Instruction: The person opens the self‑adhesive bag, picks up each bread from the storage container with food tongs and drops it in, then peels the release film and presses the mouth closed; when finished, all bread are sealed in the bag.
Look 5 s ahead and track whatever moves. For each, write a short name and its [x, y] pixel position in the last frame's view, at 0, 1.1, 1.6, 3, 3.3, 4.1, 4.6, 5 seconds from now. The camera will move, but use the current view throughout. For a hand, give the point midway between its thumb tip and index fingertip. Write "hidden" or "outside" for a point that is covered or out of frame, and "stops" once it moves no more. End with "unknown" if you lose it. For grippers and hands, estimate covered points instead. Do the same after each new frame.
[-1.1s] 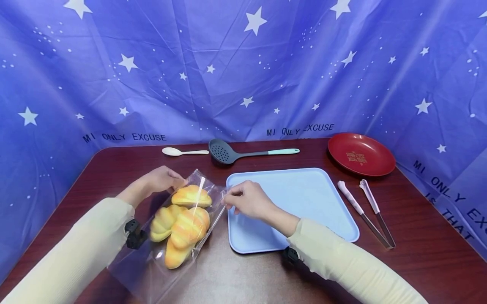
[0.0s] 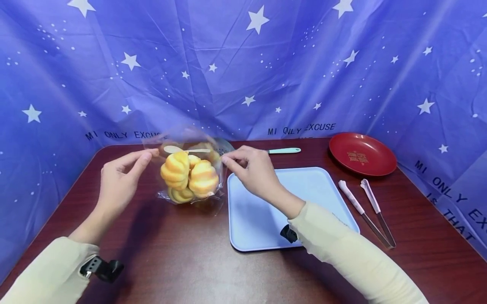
clear plastic bag of bread rolls: [189, 174] [183, 174] [179, 162] [186, 182] [186, 182] [186, 182] [186, 182] [183, 188]
left hand: [153, 152] [138, 135] [115, 127] [134, 153] [136, 153] [140, 147] [140, 143] [141, 143]
right hand: [225, 159] [220, 135] [226, 123] [226, 144] [221, 148] [223, 151] [221, 122] [147, 143]

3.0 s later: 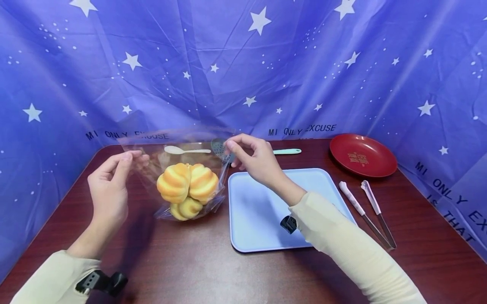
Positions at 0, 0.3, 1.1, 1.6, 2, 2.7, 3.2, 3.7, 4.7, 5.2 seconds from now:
thin translucent release film strip: hidden hidden hidden hidden hidden hidden hidden hidden [178, 115] [253, 101]
left hand: [136, 153] [138, 153] [142, 147] [142, 143] [143, 143] [145, 145] [144, 147] [144, 147] [135, 147] [133, 146]
right hand: [228, 145] [223, 149] [224, 152] [223, 123] [149, 143] [143, 138] [143, 140] [140, 146] [179, 102] [288, 69]

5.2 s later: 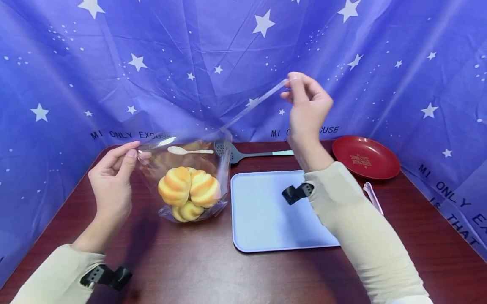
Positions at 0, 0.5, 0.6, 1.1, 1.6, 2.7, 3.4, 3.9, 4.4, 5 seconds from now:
thin translucent release film strip: [257, 102] [285, 124] [291, 128] hidden hidden hidden hidden [194, 275] [202, 258] [202, 258]

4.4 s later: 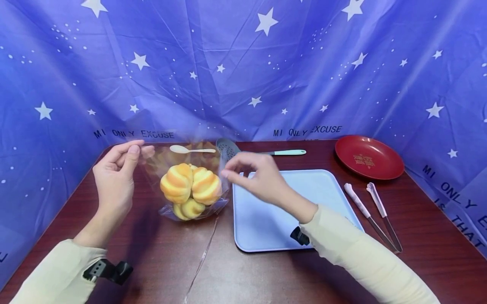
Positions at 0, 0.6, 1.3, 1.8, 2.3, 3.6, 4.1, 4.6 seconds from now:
right hand: [226, 174] [231, 145] [233, 145] [236, 147] [237, 148] [237, 150] [189, 150] [158, 158]

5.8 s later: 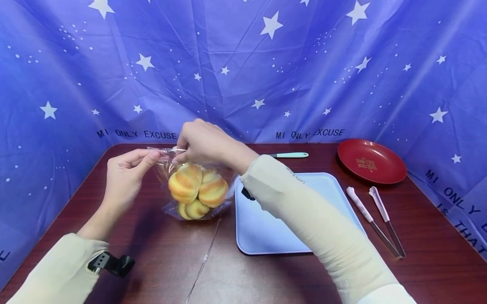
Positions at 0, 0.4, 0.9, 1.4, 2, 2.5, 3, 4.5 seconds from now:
clear plastic bag of bread rolls: [197, 185] [198, 185] [198, 184] [197, 184] [197, 184] [197, 184] [196, 185] [166, 212]
left hand: [162, 153] [164, 152] [166, 152] [163, 152] [161, 153] [161, 153] [158, 157] [126, 166]
right hand: [181, 164] [190, 165] [216, 167] [234, 166] [243, 163] [243, 161] [244, 162] [214, 174]

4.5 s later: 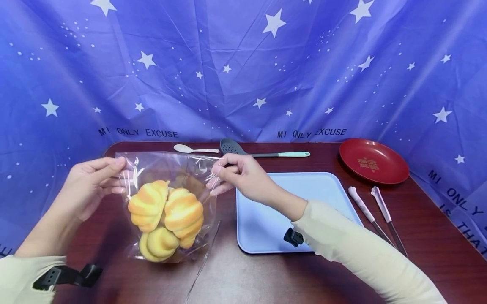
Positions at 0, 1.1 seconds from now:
clear plastic bag of bread rolls: [167, 211] [181, 213]
left hand: [128, 165] [163, 175]
right hand: [216, 173] [226, 180]

